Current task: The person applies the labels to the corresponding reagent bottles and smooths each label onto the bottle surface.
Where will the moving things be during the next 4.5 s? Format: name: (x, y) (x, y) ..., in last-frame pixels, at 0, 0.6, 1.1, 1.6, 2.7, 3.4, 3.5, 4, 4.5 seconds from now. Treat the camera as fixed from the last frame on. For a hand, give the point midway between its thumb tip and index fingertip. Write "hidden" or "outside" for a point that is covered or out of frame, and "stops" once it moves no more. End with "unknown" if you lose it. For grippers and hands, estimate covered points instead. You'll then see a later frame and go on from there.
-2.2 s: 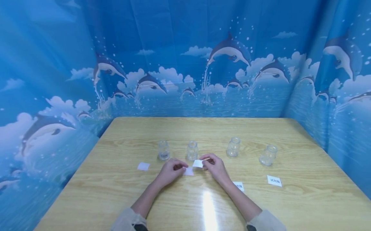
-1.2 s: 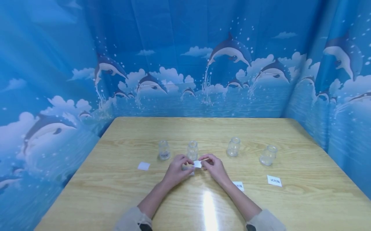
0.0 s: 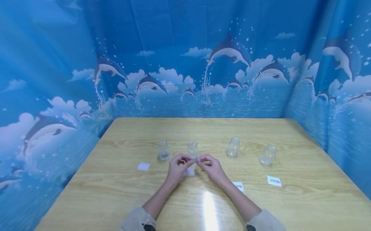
left hand: (192, 160) (192, 161) (190, 160) (189, 158) (188, 155) (187, 153) stops
right hand: (197, 162) (201, 158) (199, 160) (197, 158) (197, 156) (198, 153) (196, 153) (194, 153) (196, 155)

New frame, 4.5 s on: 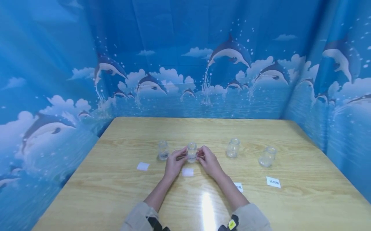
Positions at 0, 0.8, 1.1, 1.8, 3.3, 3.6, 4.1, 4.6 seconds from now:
left hand: (186, 153) (187, 153) (187, 152) (187, 152) (220, 145) (226, 144) (228, 147) (224, 150)
right hand: (196, 155) (195, 156) (196, 155) (196, 154) (242, 141) (237, 148) (234, 150) (230, 153)

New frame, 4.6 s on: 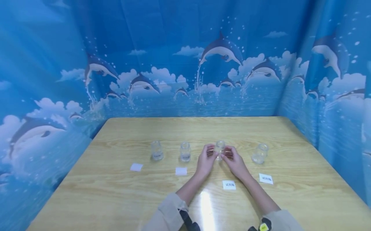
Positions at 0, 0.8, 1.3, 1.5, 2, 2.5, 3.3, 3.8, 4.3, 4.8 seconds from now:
white printed sticker label: (229, 185) (230, 184) (226, 181) (223, 177) (221, 175) (221, 174) (222, 171) stops
left hand: (216, 149) (224, 176) (224, 181) (221, 177) (219, 174) (218, 174) (218, 169) stops
right hand: (223, 152) (228, 177) (227, 182) (224, 177) (223, 174) (223, 175) (224, 168) stops

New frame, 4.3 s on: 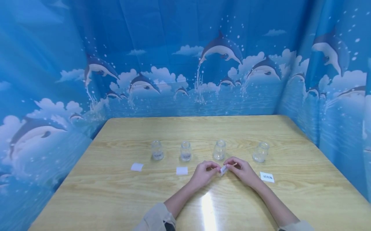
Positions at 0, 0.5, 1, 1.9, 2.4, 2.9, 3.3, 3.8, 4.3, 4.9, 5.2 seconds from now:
white printed sticker label: (224, 169) (224, 170) (222, 169) (222, 167) (223, 166) (225, 164) (229, 160) (230, 159) (228, 161) stops
pale blank label backing paper: hidden hidden hidden (218, 168) (219, 168) (217, 165) (216, 162) (222, 174) stops
left hand: (220, 169) (220, 170) (222, 172) (215, 167) (217, 165) (214, 162) (212, 161) (220, 171) (221, 172) (227, 168) (228, 168)
right hand: (225, 166) (226, 165) (221, 171) (224, 165) (226, 164) (228, 162) (234, 158) (234, 157) (232, 159) (230, 161) (229, 161)

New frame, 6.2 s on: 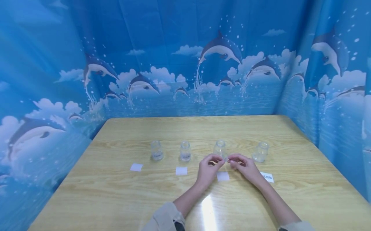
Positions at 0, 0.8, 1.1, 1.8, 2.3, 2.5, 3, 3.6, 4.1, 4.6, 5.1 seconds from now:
white printed sticker label: (227, 160) (227, 159) (225, 159) (220, 156) stops
left hand: (223, 160) (221, 160) (220, 161) (216, 157) (216, 156) (216, 155) stops
right hand: (230, 160) (232, 159) (230, 160) (225, 157) (225, 156) (225, 155) (225, 154) (223, 153) (225, 152) (222, 153) (225, 154)

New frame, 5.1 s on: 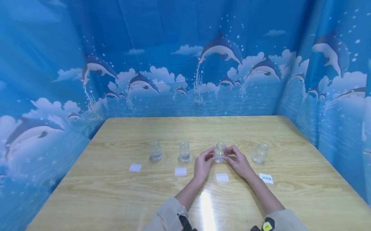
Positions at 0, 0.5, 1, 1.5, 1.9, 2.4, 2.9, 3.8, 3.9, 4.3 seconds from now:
left hand: (215, 153) (215, 153) (214, 152) (212, 151) (220, 140) (252, 147) (257, 152) (261, 171) (263, 174) (260, 177)
right hand: (225, 155) (221, 156) (225, 154) (230, 150) (266, 144) (269, 152) (264, 154) (268, 175) (268, 177) (265, 179)

